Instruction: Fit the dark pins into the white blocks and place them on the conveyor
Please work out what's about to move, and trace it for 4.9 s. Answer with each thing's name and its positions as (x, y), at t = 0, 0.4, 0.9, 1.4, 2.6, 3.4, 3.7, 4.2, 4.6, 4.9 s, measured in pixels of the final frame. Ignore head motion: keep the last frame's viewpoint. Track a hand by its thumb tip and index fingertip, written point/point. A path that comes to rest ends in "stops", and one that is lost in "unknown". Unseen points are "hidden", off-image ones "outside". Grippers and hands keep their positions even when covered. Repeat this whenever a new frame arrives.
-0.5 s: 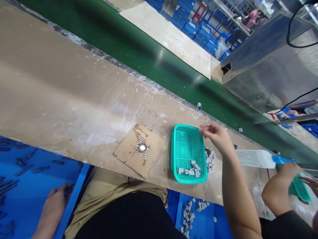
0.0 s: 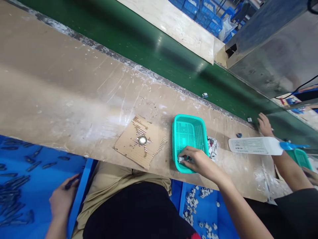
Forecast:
white plastic block: (181, 159) (183, 152) (153, 140) (144, 142) (194, 90) (243, 105) stops
dark pin: (70, 184) (65, 180) (80, 179) (104, 174) (192, 87) (249, 105) stops
white glue bottle with blue nozzle: (257, 146) (257, 146) (257, 146) (257, 146) (257, 146) (257, 146) (257, 146) (258, 137) (266, 140) (237, 105)
left hand: (83, 178)/(78, 178) (68, 179)/(66, 177) (85, 177)/(84, 178) (103, 177)/(105, 175) unknown
right hand: (183, 160)/(179, 159) (181, 155)/(180, 152) (152, 143)/(148, 139) (141, 144)/(140, 140) (196, 92)/(195, 91) (241, 169)/(235, 164) (236, 166)/(228, 161) (230, 172)/(225, 167) (229, 173)/(223, 169) (219, 171)/(218, 168)

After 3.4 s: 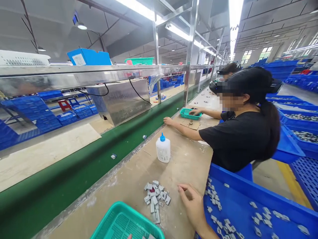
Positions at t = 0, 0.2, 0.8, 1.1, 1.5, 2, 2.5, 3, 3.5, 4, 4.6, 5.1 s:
white glue bottle with blue nozzle: (163, 149) (163, 149) (160, 149) (157, 155) outside hidden hidden hidden hidden hidden outside (157, 146)
right hand: (180, 188)/(176, 188) (176, 193)/(171, 195) (183, 196)/(178, 198) (184, 200)/(181, 202) (184, 206)/(183, 200) (186, 207)/(182, 197) (185, 207)/(183, 197) (185, 209)/(182, 197) (185, 209)/(182, 198) (186, 207)/(182, 197) (182, 206)/(181, 203) (183, 198)/(182, 199)

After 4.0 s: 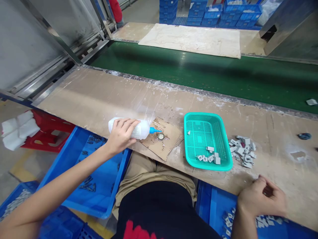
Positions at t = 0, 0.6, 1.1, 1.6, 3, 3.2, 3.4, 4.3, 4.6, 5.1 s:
white glue bottle with blue nozzle: (132, 128) (192, 79) (299, 123) (310, 133) stops
white plastic block: hidden hidden hidden hidden hidden hidden (213, 149) (150, 132) (148, 134) (148, 130)
dark pin: hidden hidden hidden hidden hidden hidden hidden (110, 160) (116, 158) (147, 153)
left hand: (134, 136)/(140, 123) (199, 98)/(193, 67) (311, 136)/(314, 115) (228, 179)/(226, 170) (123, 179)/(120, 173) (124, 174)/(122, 172) unknown
right hand: (260, 180)/(265, 174) (262, 176)/(258, 173) (270, 177)/(263, 174) (269, 178)/(266, 176) (244, 137)/(244, 135) (222, 150)/(217, 146) (215, 151)/(213, 153) (161, 137)/(160, 135) (160, 138)/(158, 136) (159, 134)/(162, 132)

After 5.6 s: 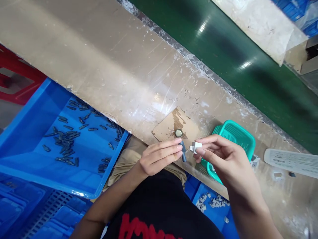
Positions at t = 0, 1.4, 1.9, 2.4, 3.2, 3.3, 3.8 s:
white plastic block: (197, 147) (280, 104) stops
dark pin: (183, 151) (274, 107) stops
white plastic block: hidden hidden hidden (223, 157) (195, 133) (190, 131) (180, 133)
dark pin: hidden hidden hidden hidden (133, 137) (141, 141) (154, 145)
right hand: (196, 150)/(196, 144) (262, 90)/(268, 88) (223, 164)/(216, 156) (231, 157)/(224, 155) (195, 135)/(195, 129) (188, 133)/(189, 127) (181, 135)/(180, 131)

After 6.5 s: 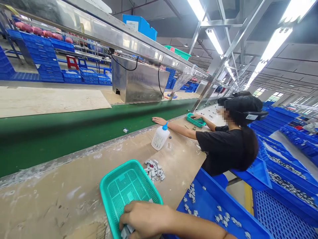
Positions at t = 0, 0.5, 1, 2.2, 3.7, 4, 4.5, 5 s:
white plastic block: hidden (120, 213) (100, 237) outside hidden hidden (88, 179) (102, 159)
dark pin: hidden hidden hidden hidden hidden hidden (84, 181) (99, 160)
right hand: outside/(120, 232) (125, 222)/(124, 205) (108, 233)/(110, 217) outside unknown

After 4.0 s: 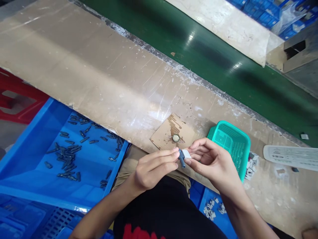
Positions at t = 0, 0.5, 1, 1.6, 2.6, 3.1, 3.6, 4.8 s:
white plastic block: (186, 153) (235, 105) (272, 102) (272, 102) (272, 102) (272, 102) (272, 102) hidden
dark pin: (181, 158) (231, 104) (269, 101) (269, 101) (269, 101) (269, 101) (269, 101) hidden
white plastic block: hidden (209, 158) (209, 158) (214, 157) (183, 137) (176, 139) (181, 146) (243, 98)
dark pin: hidden hidden hidden hidden (141, 155) (147, 153) (159, 159) (238, 97)
left hand: (173, 168)/(186, 164) (144, 149)/(147, 140) unknown
right hand: (185, 161)/(192, 150) (230, 106)/(238, 104) (260, 109)/(261, 107) (215, 158)/(210, 153) (183, 141)/(182, 129) (179, 141)/(176, 135) (180, 151)/(190, 138) (237, 98)/(251, 97)

